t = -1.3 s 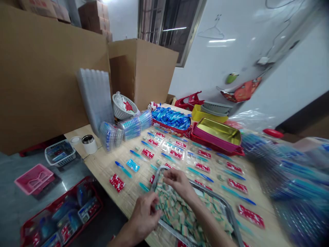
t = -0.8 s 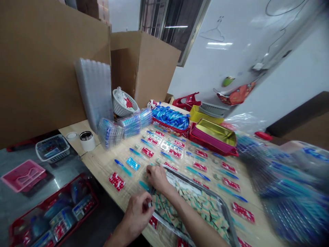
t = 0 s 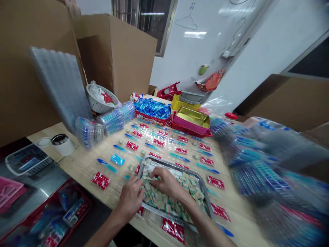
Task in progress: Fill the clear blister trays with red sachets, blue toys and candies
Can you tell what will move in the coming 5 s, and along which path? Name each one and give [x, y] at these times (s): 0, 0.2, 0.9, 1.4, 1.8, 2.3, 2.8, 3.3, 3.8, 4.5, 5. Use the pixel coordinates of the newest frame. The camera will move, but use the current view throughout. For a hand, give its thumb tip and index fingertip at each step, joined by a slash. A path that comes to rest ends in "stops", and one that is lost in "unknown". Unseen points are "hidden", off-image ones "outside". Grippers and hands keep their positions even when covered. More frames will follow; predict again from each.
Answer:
small stack of beige-green candies: hidden hidden hidden hidden hidden [164, 185] [155, 192] [155, 192] [155, 193] [153, 192] [152, 181]
left hand: [141, 188]/[145, 190] [145, 186]/[147, 184] [145, 188]/[149, 184] [146, 183]/[149, 180] [153, 189]/[154, 185] [151, 187]/[156, 185] [150, 199]/[157, 195] [150, 198]/[157, 195] [150, 200]/[157, 196] [149, 199]/[158, 189] [137, 194]/[139, 189]
right hand: [154, 181]/[150, 179] [157, 186]/[150, 181] [158, 178]/[153, 176] [159, 187]/[152, 185] [162, 191]/[159, 189] [169, 192]/[163, 188] [159, 195]/[156, 200] [161, 199]/[154, 191] [159, 192]/[156, 196] [160, 197]/[153, 199] [151, 183]/[152, 185]

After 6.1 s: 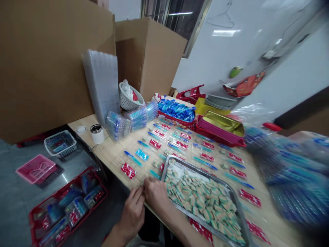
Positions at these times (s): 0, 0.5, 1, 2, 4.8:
small stack of beige-green candies: hidden hidden hidden [190, 194] [150, 141]
left hand: [140, 201]/[149, 194] [147, 192]/[152, 191] [179, 189]/[182, 189] [179, 195]/[186, 196] unknown
right hand: [147, 185]/[145, 187] [171, 186]/[167, 184] [197, 198]/[192, 193] [197, 202]/[194, 203] [148, 143]/[150, 143]

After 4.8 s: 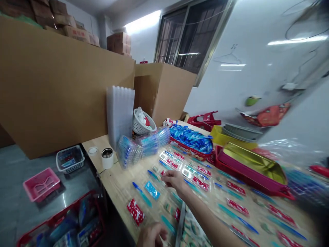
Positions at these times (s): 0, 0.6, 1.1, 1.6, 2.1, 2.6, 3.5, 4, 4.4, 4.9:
small stack of beige-green candies: [162, 176] [142, 177] stops
right hand: [160, 178]/[163, 179] [144, 178]/[142, 178] [149, 177]/[146, 178] outside outside outside outside outside outside outside

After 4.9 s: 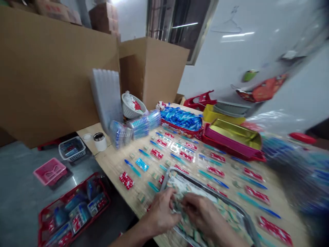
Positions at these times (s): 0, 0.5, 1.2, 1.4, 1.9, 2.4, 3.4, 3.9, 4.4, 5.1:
small stack of beige-green candies: [178, 201] [122, 166] [114, 171] [115, 171] stops
left hand: [176, 215]/[178, 197] [112, 178]/[112, 175] [112, 175]/[113, 169] [112, 174]/[113, 169] [152, 182]/[151, 173] outside/[261, 219] [172, 174]/[175, 174] [169, 175]/[170, 178] [166, 185]/[172, 187] [164, 179]/[168, 180]
right hand: [187, 208]/[184, 211] [124, 166]/[124, 166] [117, 169]/[116, 170] [118, 168]/[117, 171] [185, 181]/[186, 194] [253, 217]/[221, 196] [190, 185]/[182, 178] [183, 178]/[178, 179] [182, 189]/[177, 186] [176, 196]/[169, 189]

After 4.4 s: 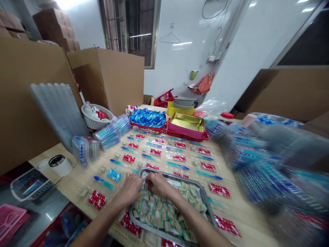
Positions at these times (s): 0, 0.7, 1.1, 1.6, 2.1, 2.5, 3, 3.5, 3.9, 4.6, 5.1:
left hand: [136, 189]/[142, 188] [134, 183]/[138, 183] [135, 184]/[139, 183] [146, 179]/[152, 179] [148, 184]/[152, 180] [147, 184]/[150, 181] [147, 183]/[152, 181] [147, 184]/[152, 181] [148, 183]/[152, 181] [149, 181]/[153, 178] [150, 185]/[153, 177]
right hand: [150, 187]/[146, 186] [145, 196]/[138, 192] [149, 196]/[145, 192] [157, 183]/[150, 176] [157, 184]/[154, 178] [156, 185]/[154, 178] [156, 184]/[153, 178] [156, 185]/[152, 179] [157, 183]/[153, 178] [157, 183]/[152, 178] [156, 186]/[151, 185]

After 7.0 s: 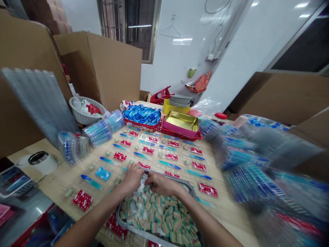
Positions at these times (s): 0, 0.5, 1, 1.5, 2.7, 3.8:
small stack of beige-green candies: hidden hidden [143, 178] [142, 181] [139, 182] [137, 183]
left hand: [140, 176]/[143, 176] [138, 177]/[142, 178] [137, 183]/[143, 181] [137, 186]/[142, 183] [136, 186]/[139, 184] [134, 188]/[137, 185]
right hand: [154, 189]/[145, 189] [152, 189]/[149, 186] [147, 184]/[143, 182] [150, 186]/[145, 185] [144, 188]/[141, 184] [143, 186]/[139, 184]

